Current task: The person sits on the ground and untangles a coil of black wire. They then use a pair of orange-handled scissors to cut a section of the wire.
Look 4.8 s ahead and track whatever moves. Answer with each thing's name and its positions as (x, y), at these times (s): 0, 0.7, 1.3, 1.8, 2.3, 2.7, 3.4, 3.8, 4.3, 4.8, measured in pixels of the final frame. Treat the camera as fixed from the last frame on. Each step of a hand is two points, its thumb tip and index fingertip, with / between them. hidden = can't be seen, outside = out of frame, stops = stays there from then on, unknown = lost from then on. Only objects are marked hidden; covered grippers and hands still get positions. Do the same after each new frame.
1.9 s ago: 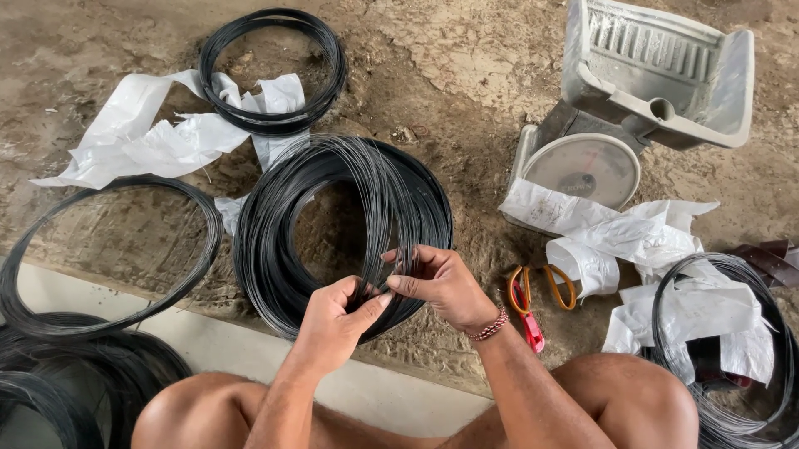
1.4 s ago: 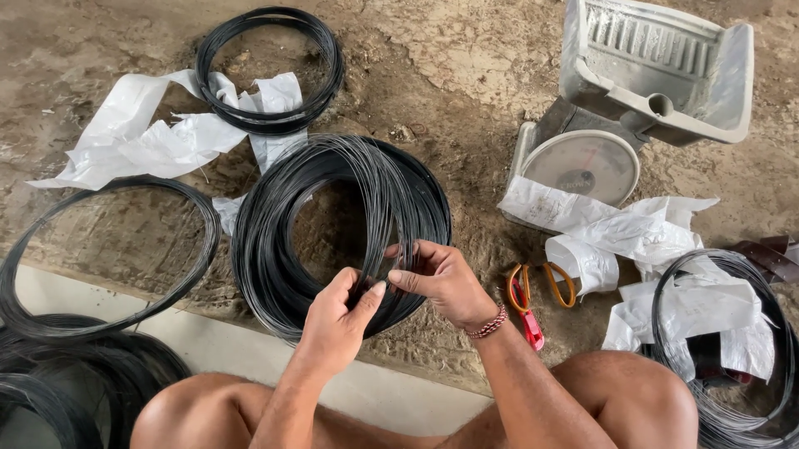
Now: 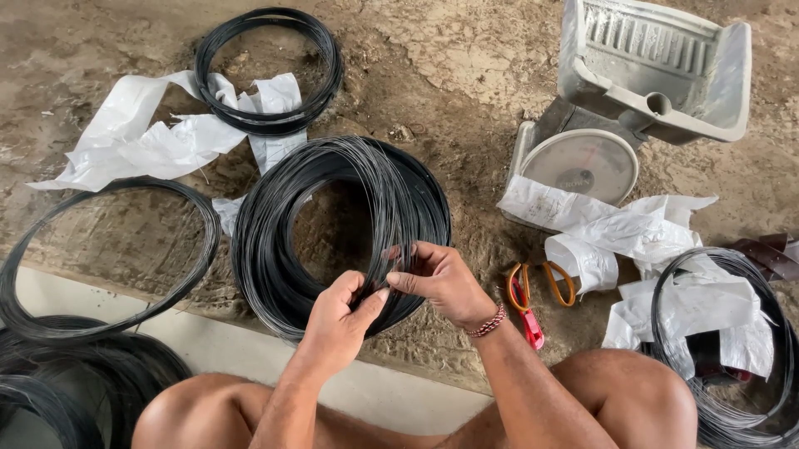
left hand: (385, 293)/(360, 308) (380, 288)/(361, 307) (389, 296)/(370, 303) (391, 294)/(385, 303) (394, 286)/(388, 296) (391, 291)/(364, 311) (388, 290)/(367, 309) (385, 287)/(366, 308) (391, 292)/(376, 304) (388, 290)/(370, 308)
right hand: (391, 280)/(386, 258) (393, 275)/(386, 253) (395, 276)/(389, 254) (393, 279)/(389, 258) (395, 278)/(389, 251) (391, 280)/(388, 261) (393, 278)/(392, 260) (395, 275)/(396, 270) (390, 273)/(397, 276) (390, 270)/(398, 276)

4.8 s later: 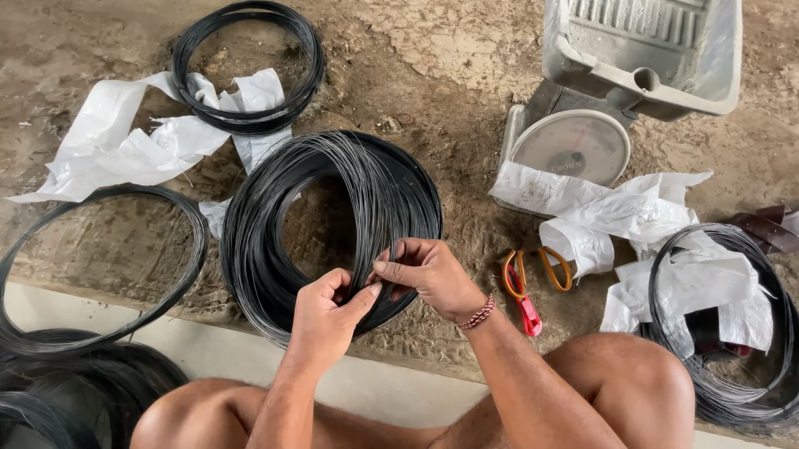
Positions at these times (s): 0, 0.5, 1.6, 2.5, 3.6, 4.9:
left hand: (377, 286)/(359, 306) (369, 284)/(342, 306) (374, 285)/(354, 303) (375, 286)/(357, 305) (375, 280)/(372, 290) (377, 286)/(374, 288)

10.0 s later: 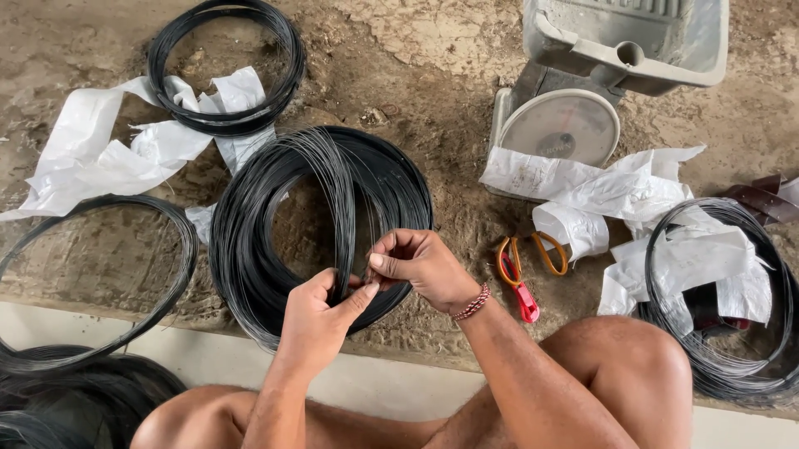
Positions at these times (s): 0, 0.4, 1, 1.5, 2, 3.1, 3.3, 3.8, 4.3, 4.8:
bundle of black wire loops: (288, 232) (289, 233) (288, 232) (282, 228) (242, 222) (164, 188) (232, 219) (288, 232) (273, 226) (275, 224)
left hand: (374, 286)/(367, 294) (371, 290)/(366, 295) (379, 288)/(363, 290) (355, 278)/(349, 299) (279, 272)/(294, 305) (209, 313)/(240, 320) (261, 292)/(276, 311) (343, 286)/(346, 302) (335, 289)/(333, 309) (329, 290)/(332, 313)
right hand: (370, 262)/(374, 263) (370, 260)/(377, 264) (374, 253)/(380, 260) (365, 255)/(353, 240) (387, 241)/(415, 216) (391, 231)/(425, 208) (393, 241)/(427, 221) (362, 267)/(330, 235) (397, 242)/(417, 231) (403, 238)/(419, 229)

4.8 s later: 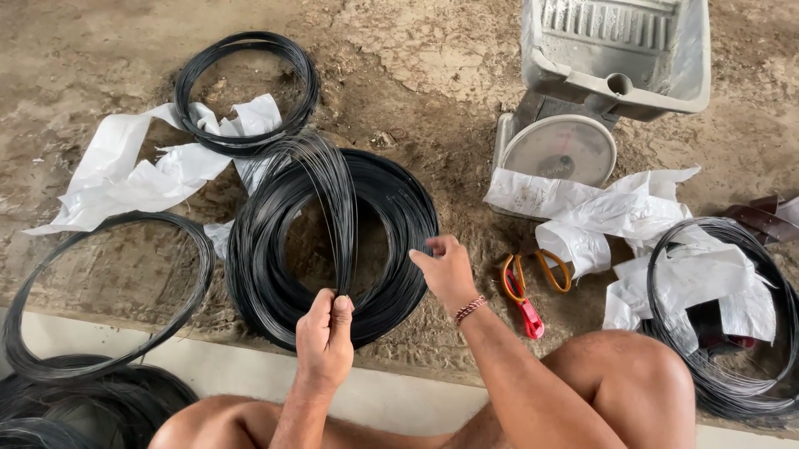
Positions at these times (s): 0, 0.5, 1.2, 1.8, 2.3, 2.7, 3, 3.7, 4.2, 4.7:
left hand: (342, 300)/(344, 322) (344, 301)/(346, 322) (345, 300)/(346, 322) (357, 296)/(352, 317) (361, 294)/(370, 296) (353, 297)/(344, 319) (347, 300)/(345, 320) (352, 302)/(346, 324) (363, 299)/(362, 316) (350, 302)/(345, 322)
right hand: (411, 253)/(427, 245) (392, 269)/(418, 240) (419, 233)/(409, 247) (386, 263)/(351, 273) (388, 258)/(383, 226) (410, 248)/(445, 231) (397, 257)/(442, 226) (406, 256)/(413, 249) (395, 248)/(386, 225) (412, 248)/(452, 227)

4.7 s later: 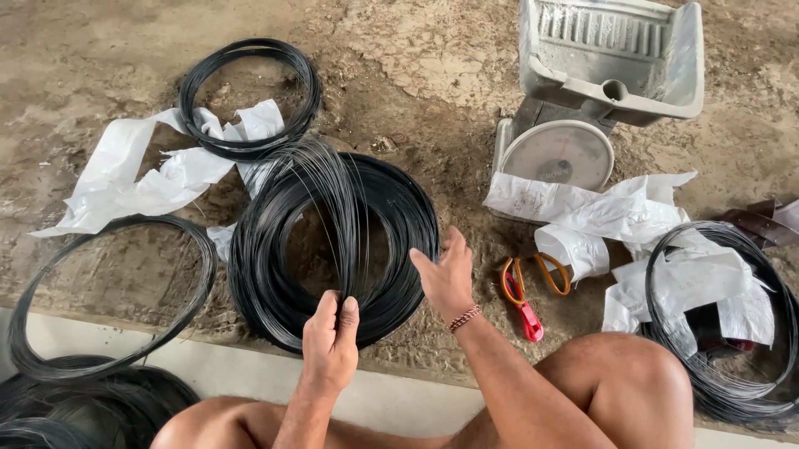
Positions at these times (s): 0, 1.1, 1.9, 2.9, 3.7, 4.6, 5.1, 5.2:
bundle of black wire loops: (296, 241) (231, 211) (187, 221) (319, 221) (311, 249) (297, 260) stops
left hand: (350, 303)/(345, 322) (301, 328)/(293, 318) (178, 291)/(202, 322) (344, 331)/(339, 340) (364, 334)/(339, 351) (330, 312)/(322, 335) (320, 314)/(318, 334) (323, 315)/(318, 337)
right hand: (412, 250)/(452, 229) (398, 259)/(417, 233) (319, 376)/(327, 367) (450, 221)/(424, 249) (412, 228)/(390, 242) (412, 244)/(446, 227) (421, 245)/(428, 246) (419, 235)/(436, 230)

